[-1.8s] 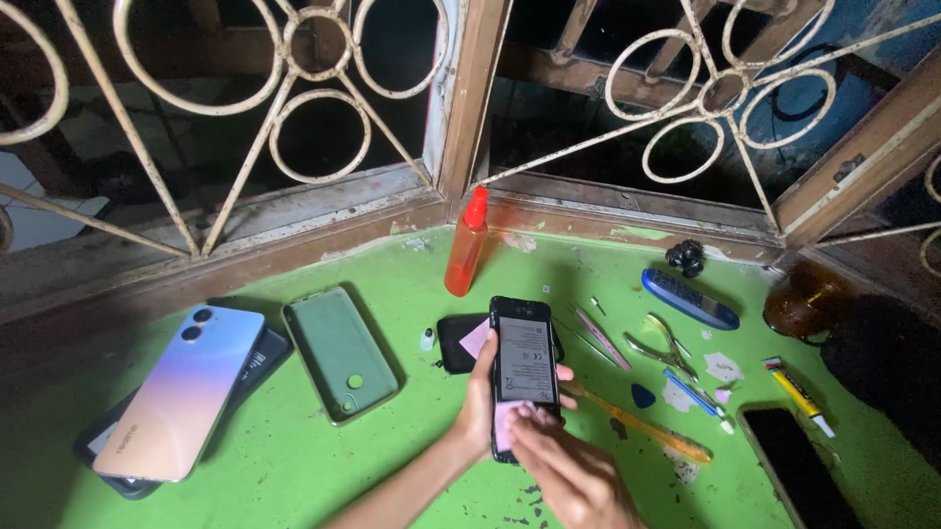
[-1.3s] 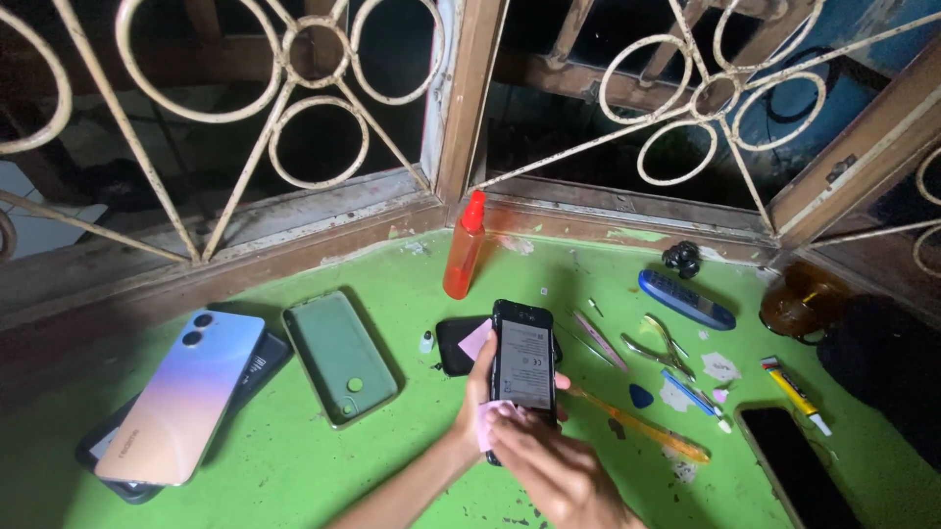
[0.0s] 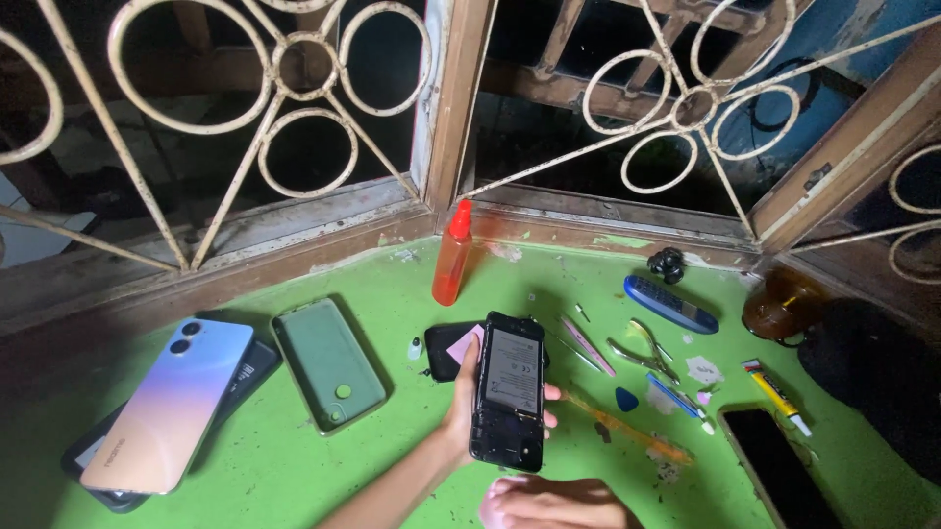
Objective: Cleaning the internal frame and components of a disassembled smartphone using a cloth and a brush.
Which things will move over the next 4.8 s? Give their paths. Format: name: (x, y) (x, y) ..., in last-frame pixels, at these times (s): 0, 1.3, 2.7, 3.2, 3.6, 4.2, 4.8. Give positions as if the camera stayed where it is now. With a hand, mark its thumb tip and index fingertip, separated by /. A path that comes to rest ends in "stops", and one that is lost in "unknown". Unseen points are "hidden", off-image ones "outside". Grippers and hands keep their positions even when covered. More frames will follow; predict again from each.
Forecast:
disassembled black smartphone: (510, 391) (498, 387) (511, 395) (513, 398) (514, 400) (512, 401) (509, 414)
pink cleaning cloth: (497, 506) (592, 360) stops
left hand: (471, 337)/(544, 366) (479, 333)/(503, 384) (489, 343)/(486, 411) (492, 347)/(486, 417) (492, 345)/(500, 408) (492, 344)/(509, 417) (499, 344)/(527, 419)
right hand: outside/(513, 527) (484, 406)/(475, 401) (486, 424)/(481, 416) (493, 423)/(486, 422) (491, 423)/(487, 417) (486, 419)/(482, 413) (483, 426)/(480, 413)

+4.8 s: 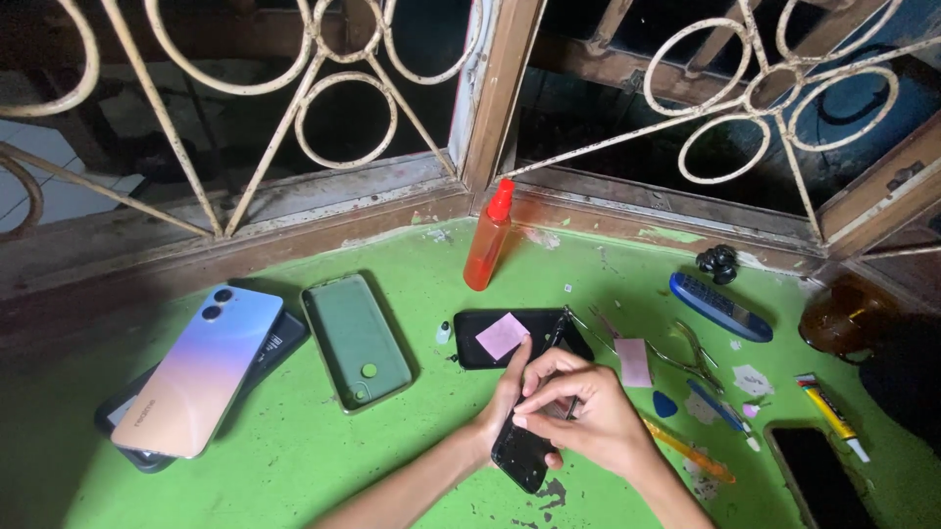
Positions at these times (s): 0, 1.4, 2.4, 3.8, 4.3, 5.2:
disassembled black smartphone: (541, 411) (533, 391) (534, 386) (479, 327) (486, 338) (501, 353)
black phone back cover: (510, 338) (510, 338) (510, 338) (573, 344) (618, 339) (618, 339)
left hand: (534, 336)/(561, 419) (517, 329)/(513, 398) (519, 328)/(515, 399) (461, 287)/(517, 290) (470, 292)/(527, 302) (484, 303)/(558, 325)
right hand: (514, 422)/(512, 409) (522, 429)/(508, 410) (525, 423)/(511, 407) (577, 353)/(576, 333) (592, 341)/(592, 320) (598, 348)/(594, 339)

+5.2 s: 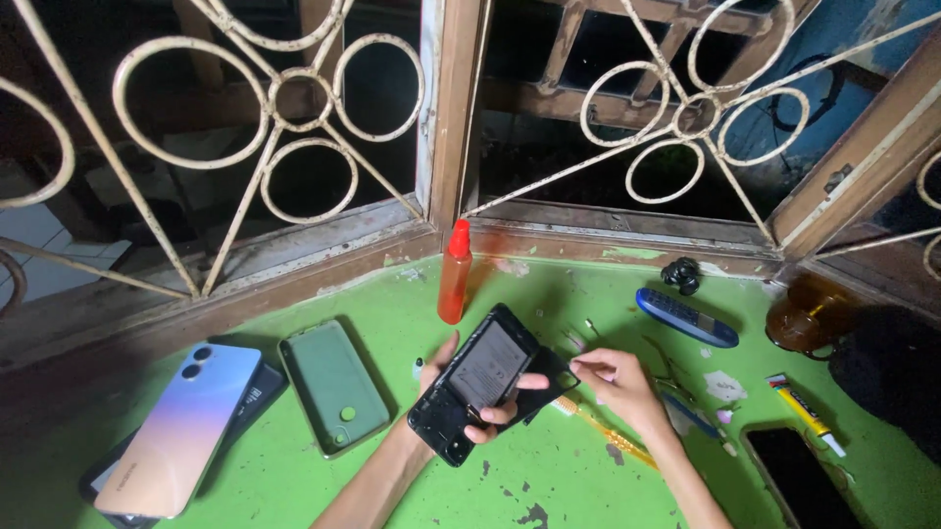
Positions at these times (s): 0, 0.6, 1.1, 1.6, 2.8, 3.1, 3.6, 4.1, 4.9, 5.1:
disassembled black smartphone: (473, 385) (502, 413) (502, 384) (494, 391) (503, 406) (503, 408) stops
left hand: (453, 338)/(525, 353) (483, 355)/(559, 423) (511, 374)/(489, 340) (526, 388)/(497, 343) (539, 395)/(508, 354) (541, 395)/(511, 355) (544, 398)/(511, 358) (543, 397)/(510, 363) (539, 394)/(509, 362) (537, 390)/(506, 361)
right hand: (573, 370)/(569, 362) (540, 397)/(534, 386) (530, 421)/(538, 414) (518, 444)/(532, 433) (538, 390)/(538, 371) (540, 386)/(541, 371) (546, 389)/(545, 375) (543, 390)/(546, 376) (541, 386)/(544, 373) (537, 381)/(538, 371)

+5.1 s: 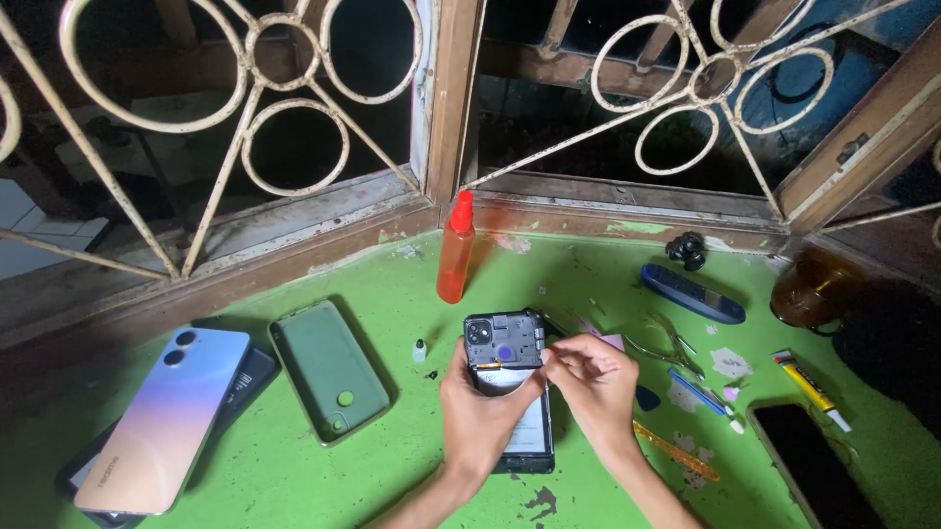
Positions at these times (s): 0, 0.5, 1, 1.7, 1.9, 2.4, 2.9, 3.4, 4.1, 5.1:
disassembled black smartphone: (509, 392) (504, 390) (492, 381) (490, 377) (492, 379) (507, 389) (501, 383) (506, 386) (509, 390) (512, 392)
small white card: hidden hidden hidden hidden hidden hidden (575, 310) (550, 340) stops
left hand: (547, 368)/(513, 338) (533, 360)/(502, 332) (519, 357)/(486, 331) (517, 349)/(489, 325) (516, 346)/(487, 326) (541, 359)/(516, 332) (535, 360)/(507, 334) (541, 362)/(513, 339) (544, 368)/(521, 345) (547, 370)/(521, 344)
right hand: (544, 358)/(545, 348) (532, 353)/(533, 338) (589, 303)/(585, 300) (575, 326)/(559, 311) (553, 298)/(546, 289) (546, 297)/(540, 297) (572, 321)/(574, 311) (553, 347)/(555, 334) (567, 346)/(565, 328) (562, 353)/(565, 333)

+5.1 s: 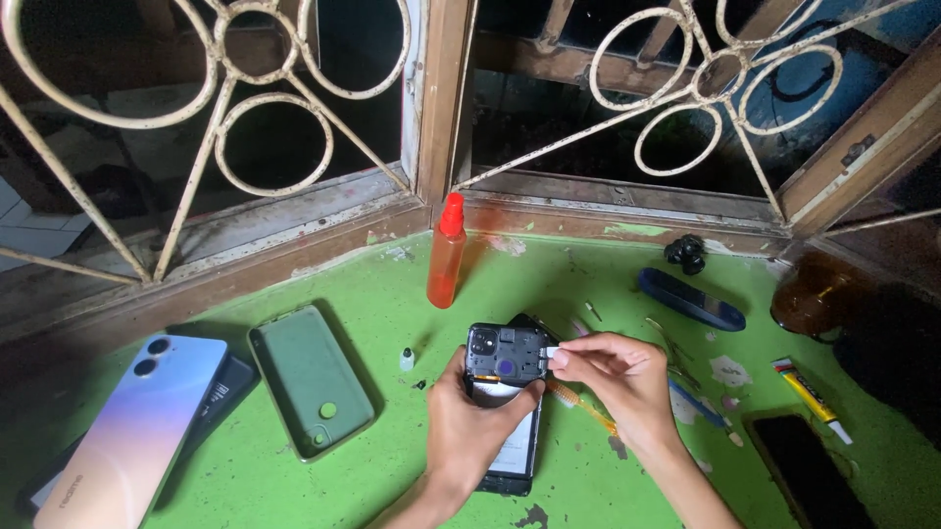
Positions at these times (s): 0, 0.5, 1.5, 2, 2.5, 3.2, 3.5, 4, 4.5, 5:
small white card: (551, 353) (546, 352) (538, 350) (532, 347) (542, 353) (543, 358) (546, 358) (547, 359) (530, 347) (538, 353)
right hand: (556, 366)/(559, 344) (549, 362)/(553, 343) (537, 368)/(540, 359) (535, 370)/(532, 350) (545, 362)/(546, 344) (543, 365)/(546, 348) (548, 365)/(548, 349) (549, 365)/(550, 351) (542, 378)/(537, 362) (538, 382)/(540, 370)

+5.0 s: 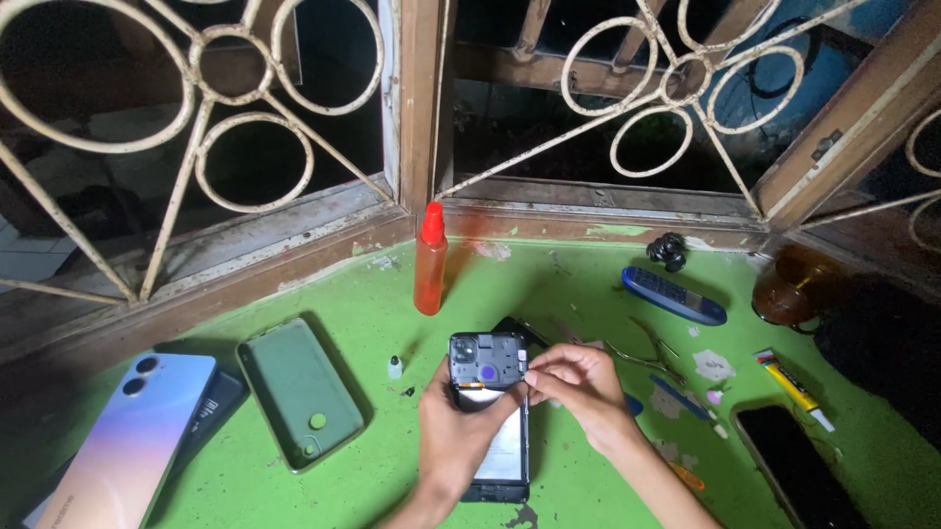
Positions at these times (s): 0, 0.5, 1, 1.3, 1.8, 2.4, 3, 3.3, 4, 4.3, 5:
disassembled black smartphone: (490, 416) (489, 417) (466, 400) (466, 398) (472, 398) (476, 400) (482, 406) (480, 403) (475, 394) stops
pink tweezers: (568, 331) (568, 331) (568, 331) (568, 331) (567, 329) (565, 326) (596, 317) (586, 346) (599, 369) (596, 395) (584, 399)
left hand: (529, 390)/(499, 358) (527, 387)/(501, 366) (487, 362)/(464, 345) (483, 362)/(458, 342) (491, 365)/(468, 345) (496, 362)/(464, 347) (512, 387)/(482, 353) (511, 385)/(478, 351) (509, 382)/(464, 338) (509, 382)/(466, 339) (514, 379)/(470, 343)
right hand: (526, 384)/(527, 372) (528, 383)/(529, 371) (532, 348)/(529, 338) (628, 330)/(621, 317) (563, 355)/(557, 342) (559, 356)/(558, 348) (586, 318)/(588, 306) (585, 330)/(581, 310) (562, 368)/(553, 344) (554, 390)/(542, 370) (543, 389)/(534, 372)

